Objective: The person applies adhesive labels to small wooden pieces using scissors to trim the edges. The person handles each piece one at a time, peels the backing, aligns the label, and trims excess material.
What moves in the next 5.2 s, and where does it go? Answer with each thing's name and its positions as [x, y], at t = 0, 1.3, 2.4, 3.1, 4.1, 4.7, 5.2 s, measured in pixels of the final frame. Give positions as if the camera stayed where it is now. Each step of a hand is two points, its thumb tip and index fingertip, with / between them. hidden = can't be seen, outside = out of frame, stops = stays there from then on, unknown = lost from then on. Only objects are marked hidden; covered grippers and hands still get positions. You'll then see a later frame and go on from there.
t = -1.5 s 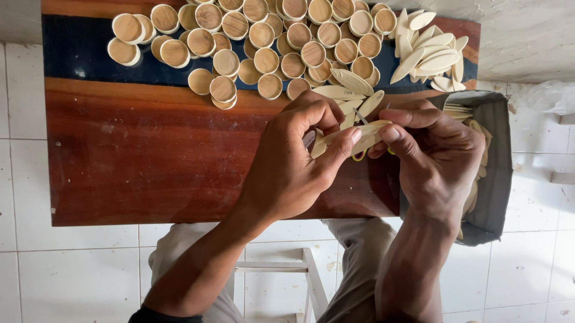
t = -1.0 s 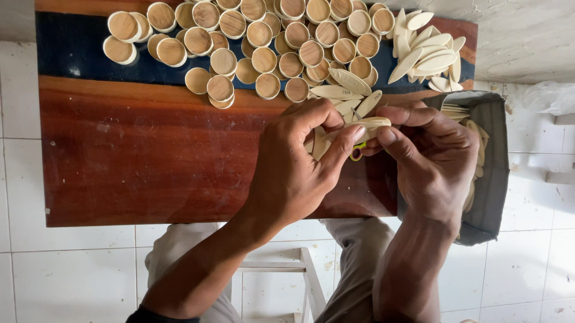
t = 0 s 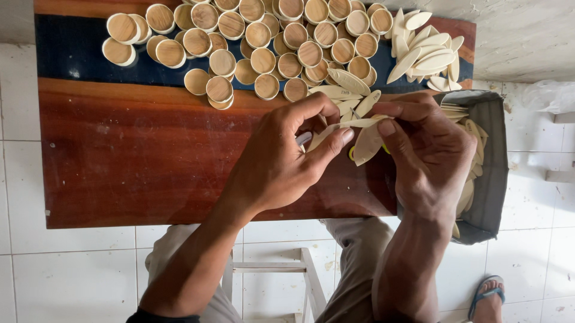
leaf-shaped wooden piece: [367, 142] [382, 142] [366, 148] [364, 146] [355, 151] [356, 151] [359, 139]
left hand: [351, 132]/[333, 137] [368, 130]/[349, 152] [357, 127]/[323, 147] [353, 122]/[327, 144] [351, 122]/[316, 148] [354, 124]/[321, 151] [355, 120]/[333, 147]
right hand: [383, 121]/[379, 110] [391, 122]/[383, 118] [366, 131]/[364, 125] [370, 123]/[368, 115] [358, 129]/[359, 123] [361, 126]/[361, 120] [373, 119]/[375, 113]

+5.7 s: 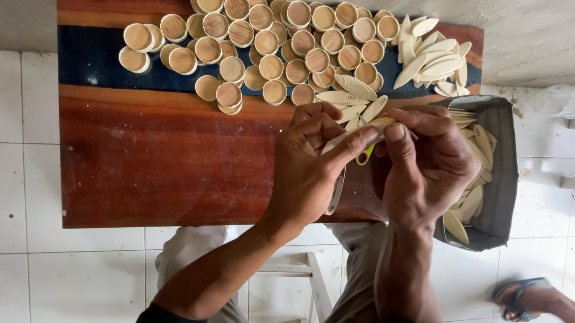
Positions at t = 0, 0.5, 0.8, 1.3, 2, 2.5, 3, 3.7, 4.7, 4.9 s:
roll of masking tape: [334, 184] [327, 194] [328, 186] [329, 173] [332, 154] [328, 151] [332, 154] hidden [322, 197] [322, 197]
left hand: [368, 132]/[347, 150] [373, 135]/[358, 159] [374, 136]/[358, 159] [374, 132]/[365, 157] [368, 132]/[371, 146] [367, 128]/[366, 142] [375, 135]/[373, 150] [380, 134]/[369, 157] [378, 133]/[374, 120] [383, 132]/[379, 129]

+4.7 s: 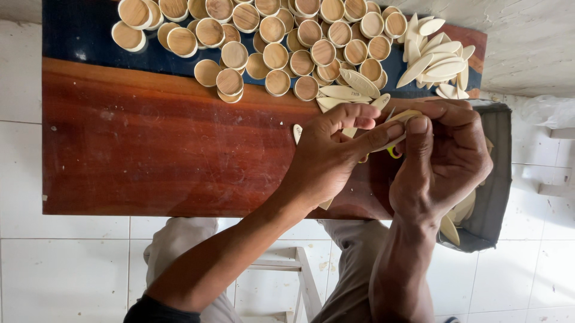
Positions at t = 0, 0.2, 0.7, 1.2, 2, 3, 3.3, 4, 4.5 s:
leaf-shaped wooden piece: [400, 120] [401, 119] [403, 118] [402, 118] [388, 120] [384, 119] [383, 118] [388, 118] [390, 115]
roll of masking tape: [327, 193] [326, 192] [328, 192] [329, 192] hidden [319, 181] [318, 177] [317, 166] [302, 156]
left hand: [392, 130]/[384, 117] [396, 130]/[389, 126] [395, 129]/[392, 128] [396, 128]/[396, 131] [390, 126]/[393, 129] [393, 134]/[378, 125] [387, 126]/[390, 130] [376, 145]/[366, 129] [359, 134]/[350, 143]
right hand: [422, 116]/[420, 114] [423, 117]/[420, 115] [422, 115]/[420, 118] [423, 117]/[423, 117] [410, 120]/[405, 112] [418, 110]/[412, 109] [423, 117]/[417, 110] [433, 117]/[423, 111] [438, 115]/[426, 109]

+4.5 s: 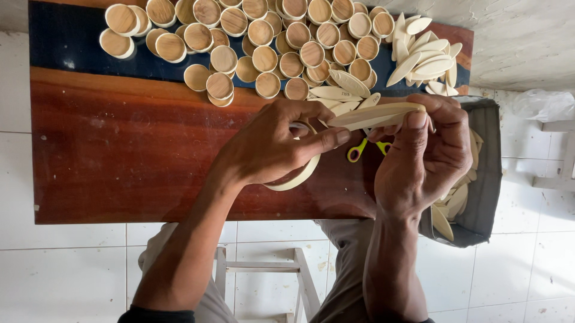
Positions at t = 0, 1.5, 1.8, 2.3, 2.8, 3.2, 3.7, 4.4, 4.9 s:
leaf-shaped wooden piece: [376, 115] [372, 111] [372, 116] [364, 112] [343, 119] [339, 125] [341, 123] [342, 130] [345, 134]
roll of masking tape: [291, 158] [293, 158] [292, 164] [291, 166] [272, 163] [276, 167] stops
left hand: [345, 135]/[338, 143] [354, 121]/[325, 112] [355, 128]/[354, 145] [345, 114]/[347, 149] [334, 130]/[314, 116] [336, 128]/[334, 143] [337, 135]/[319, 123] [329, 133]/[330, 140] [332, 136]/[316, 155]
right hand: [421, 114]/[411, 108] [415, 108]/[409, 105] [418, 108]/[412, 111] [404, 105]/[391, 92] [381, 122]/[384, 108] [381, 134]/[384, 119] [383, 134]/[387, 121] [386, 135]/[390, 130] [391, 133]/[391, 127]

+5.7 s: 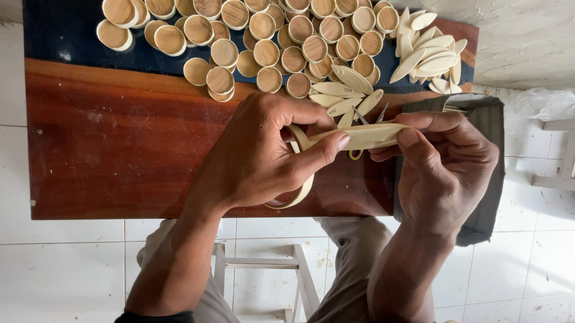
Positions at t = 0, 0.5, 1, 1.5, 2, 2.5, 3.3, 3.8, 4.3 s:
leaf-shaped wooden piece: [361, 135] [362, 137] [364, 143] [371, 143] [386, 139] [386, 145] [373, 138] [372, 141] [363, 145]
left hand: [342, 136]/[303, 165] [344, 135]/[303, 159] [347, 142]/[315, 166] [350, 148]/[325, 140] [340, 160]/[303, 138] [344, 151]/[331, 146] [339, 144]/[336, 155] [338, 143]/[334, 158] [336, 144]/[326, 164]
right hand: [403, 129]/[404, 125] [402, 133]/[404, 125] [387, 140]/[382, 130] [397, 141]/[403, 134] [410, 145]/[416, 142] [417, 152]/[424, 142] [400, 138]/[398, 129] [395, 139]/[394, 129] [379, 143]/[366, 122]

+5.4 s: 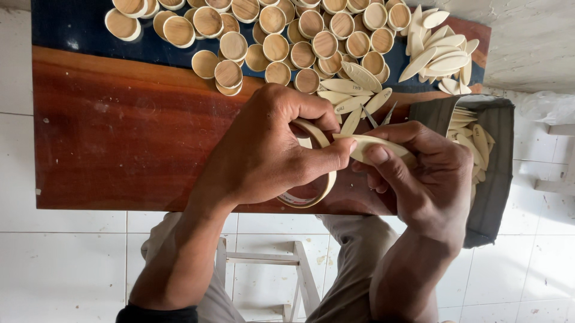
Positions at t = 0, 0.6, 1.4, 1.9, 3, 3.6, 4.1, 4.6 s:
leaf-shaped wooden piece: [374, 149] [388, 148] [390, 149] [388, 151] [382, 152] [383, 150] [387, 149] [392, 151]
roll of masking tape: [304, 163] [302, 167] [305, 170] [308, 168] [310, 166] [315, 167] stops
left hand: [350, 146]/[337, 163] [353, 152]/[338, 168] [351, 158]/[333, 176] [352, 157]/[335, 175] [354, 155]/[336, 170] [357, 156]/[339, 171] [360, 154]/[344, 170] [361, 157]/[327, 163]
right hand: [373, 147]/[365, 141] [384, 147]/[382, 137] [388, 151]/[387, 139] [391, 152]/[392, 143] [382, 157]/[361, 137] [382, 149]/[371, 138] [375, 144]/[377, 140] [377, 144]/[382, 141]

